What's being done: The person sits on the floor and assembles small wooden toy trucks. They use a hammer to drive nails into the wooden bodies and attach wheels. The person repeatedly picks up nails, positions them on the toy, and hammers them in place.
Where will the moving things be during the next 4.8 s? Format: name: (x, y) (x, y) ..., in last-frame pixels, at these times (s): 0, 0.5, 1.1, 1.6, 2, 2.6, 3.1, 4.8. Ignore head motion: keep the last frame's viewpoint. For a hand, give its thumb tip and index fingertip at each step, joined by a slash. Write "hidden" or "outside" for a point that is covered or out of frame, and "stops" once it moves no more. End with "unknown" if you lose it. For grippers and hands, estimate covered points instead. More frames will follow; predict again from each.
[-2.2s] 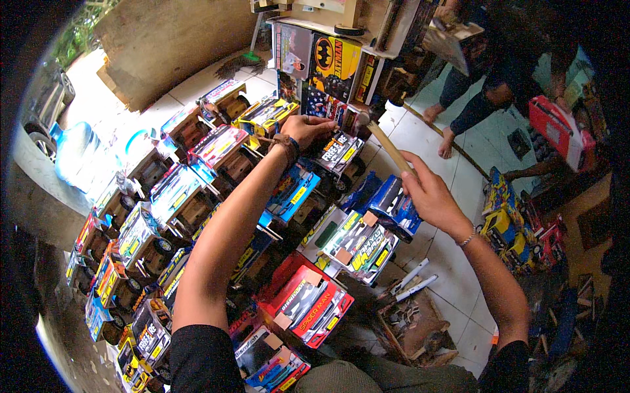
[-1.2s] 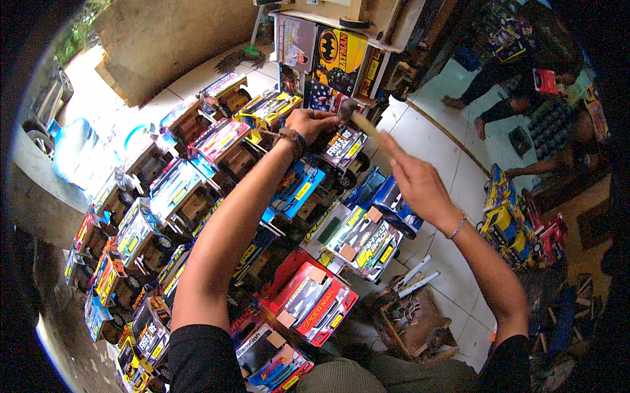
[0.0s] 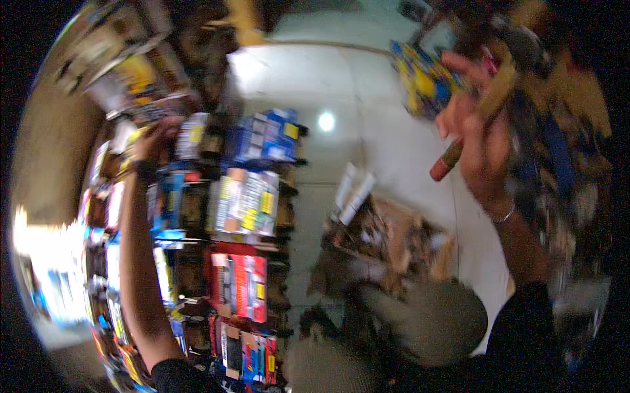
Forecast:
wooden-handled hammer: (489, 103) (446, 272) (436, 250) (467, 268) (466, 252) (435, 192) (446, 175) (217, 116)
small wooden block with wire nail: hidden hidden hidden (448, 252) (452, 238) (342, 185) (152, 190) (183, 146)
left hand: (168, 128)/(173, 124) (236, 100)/(237, 80) (398, 289)/(393, 270) (433, 265)/(430, 252) (459, 246)/(451, 240) (337, 191)/(335, 182) (149, 191)/(148, 187) (182, 147)/(179, 151)
right hand: (460, 99)/(448, 63) (428, 256)/(426, 259) (415, 258)/(416, 256) (455, 248)/(453, 258) (455, 240)/(444, 238) (423, 155)/(403, 151) (445, 157)/(428, 143) (238, 131)/(238, 118)

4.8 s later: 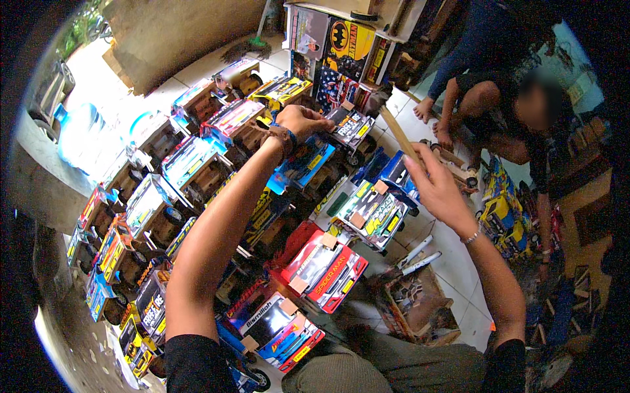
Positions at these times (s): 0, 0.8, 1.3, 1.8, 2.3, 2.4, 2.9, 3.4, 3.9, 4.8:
wooden-handled hammer: (400, 136) (373, 136) (373, 137) (380, 126) (529, 236) (526, 275) (456, 338) (449, 340) (449, 336) (447, 324)
right hand: (410, 159)/(409, 149) (383, 149)/(378, 119) (383, 147)/(378, 118) (381, 153)/(379, 123) (532, 208)/(528, 183) (528, 249)/(528, 218) (449, 330)/(456, 322) (443, 333)/(445, 331) (442, 331)/(446, 326) (431, 321)/(439, 312)

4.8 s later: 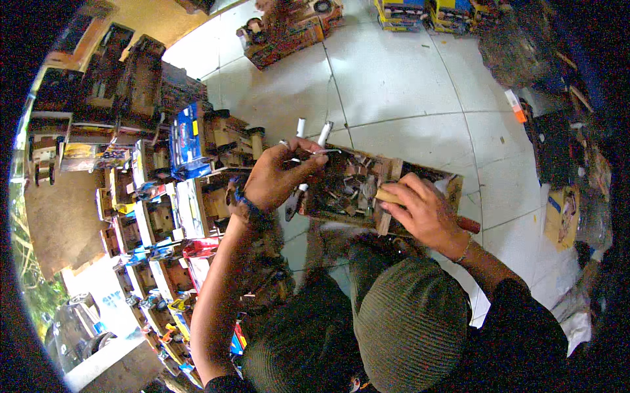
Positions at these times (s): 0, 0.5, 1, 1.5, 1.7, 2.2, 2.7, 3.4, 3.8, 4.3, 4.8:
white-handled pliers: (306, 169) (306, 169) (310, 158) (372, 112) (369, 126) (353, 132) (356, 132) (347, 142) (342, 135) (334, 153) (326, 155)
small wooden block with wire nail: (317, 154) (253, 169) (203, 196) (240, 162) (245, 165) (248, 165) (248, 166) (214, 176) (196, 187) (194, 184) (192, 182)
left hand: (320, 159)/(319, 155) (246, 176)/(246, 166) (208, 203)/(201, 171) (233, 180)/(242, 130) (235, 184)/(250, 131) (241, 184)/(254, 132) (235, 186)/(253, 134) (236, 182)/(202, 141) (226, 185)/(184, 153) stops
right hand: (389, 209)/(392, 189) (366, 192)/(360, 165) (321, 167)/(305, 152) (367, 133)/(352, 97) (373, 137)/(339, 100) (362, 137)/(330, 103) (360, 142)/(334, 108) (342, 164)/(330, 130) (335, 162)/(328, 139) (336, 173)/(327, 147) (333, 177)/(329, 153)

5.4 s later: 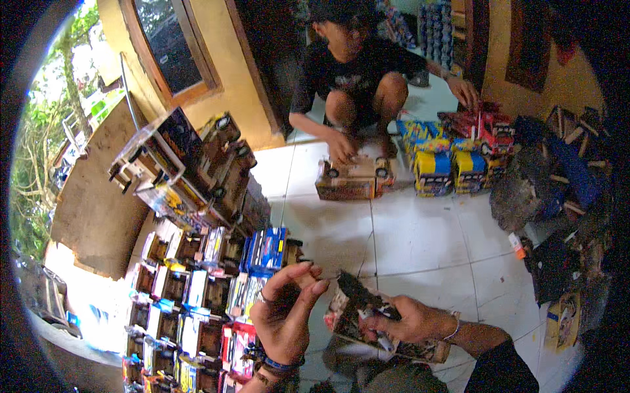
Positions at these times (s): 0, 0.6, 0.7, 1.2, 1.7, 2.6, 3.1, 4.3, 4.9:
white-handled pliers: (372, 307) (361, 307) (364, 304) (383, 278) (379, 280) (378, 277) (366, 296) (366, 271) (342, 295)
small wooden block with wire nail: (306, 281) (299, 280) (299, 281) (306, 279) (312, 281) (303, 280) (301, 283) (296, 271) (300, 280)
left hand: (322, 289)/(303, 263) (313, 287)/(297, 263) (313, 291)/(296, 266) (312, 286)/(303, 263) (319, 287)/(311, 266) (311, 286)/(300, 262) (316, 291)/(300, 267) (299, 280)/(289, 259) (304, 289)/(299, 271)
right hand: (364, 324)/(360, 324) (360, 321)/(358, 323) (364, 318)/(356, 313) (379, 290)/(374, 254) (382, 287)/(370, 256) (373, 288)/(367, 270) (369, 312)/(361, 297) (367, 288)/(362, 265) (354, 306)/(334, 293)

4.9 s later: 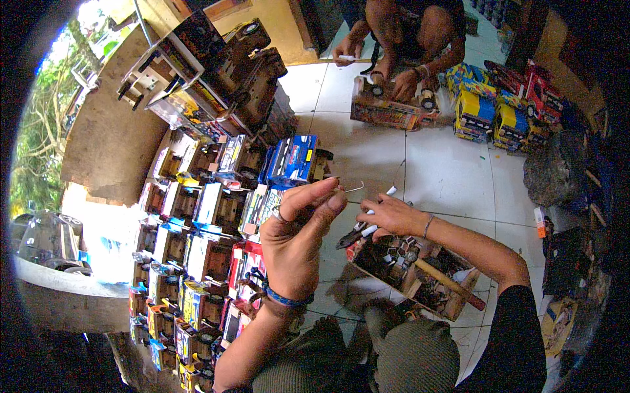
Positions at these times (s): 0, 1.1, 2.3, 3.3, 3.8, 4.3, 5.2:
wooden-handled hammer: (441, 277) (441, 274) (354, 216) (192, 216) (190, 206) (181, 210) (484, 272)
small wooden block with wire nail: (333, 194) hidden (191, 225) (198, 216) (198, 217) (198, 216) hidden
left hand: (336, 206)/(333, 183) (287, 191)/(287, 168) (197, 222)/(200, 217) (203, 212)/(207, 209) (204, 212)/(206, 209) (204, 211)/(208, 210) (177, 198)/(175, 192)
right hand: (377, 238)/(359, 220) (454, 273)/(457, 249) (381, 230)/(375, 228) (236, 205)/(217, 186) (234, 193)/(213, 178) (231, 201)/(204, 185) (461, 257)/(463, 240)

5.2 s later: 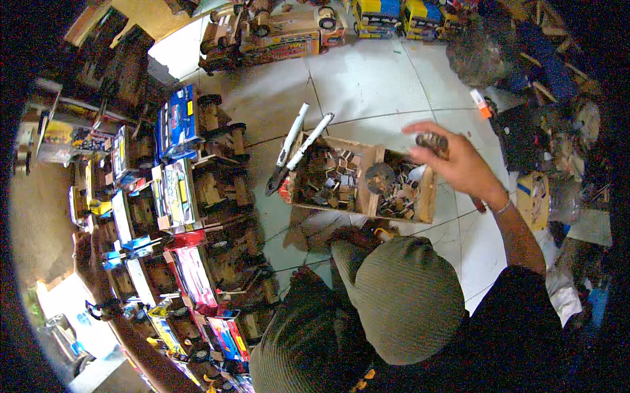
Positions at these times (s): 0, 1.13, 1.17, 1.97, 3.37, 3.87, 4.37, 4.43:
wooden-handled hammer: (449, 163) (433, 185) (433, 186) (437, 176) (253, 128) (132, 217) (138, 265) (141, 269)
small wooden block with wire nail: hidden hidden hidden (298, 165) (146, 291) stops
left hand: (96, 233)/(93, 228) (344, 194)/(344, 194) (342, 194)/(343, 194) (291, 174)/(292, 162) (139, 294)/(142, 287) (142, 291)/(146, 283) stops
right hand: (415, 154)/(409, 134) (421, 186)/(415, 179) (421, 186)/(416, 179) (411, 151)/(401, 140) (273, 161)/(248, 140) (153, 237)/(137, 215) (155, 265)/(128, 257) (161, 265)/(130, 263)

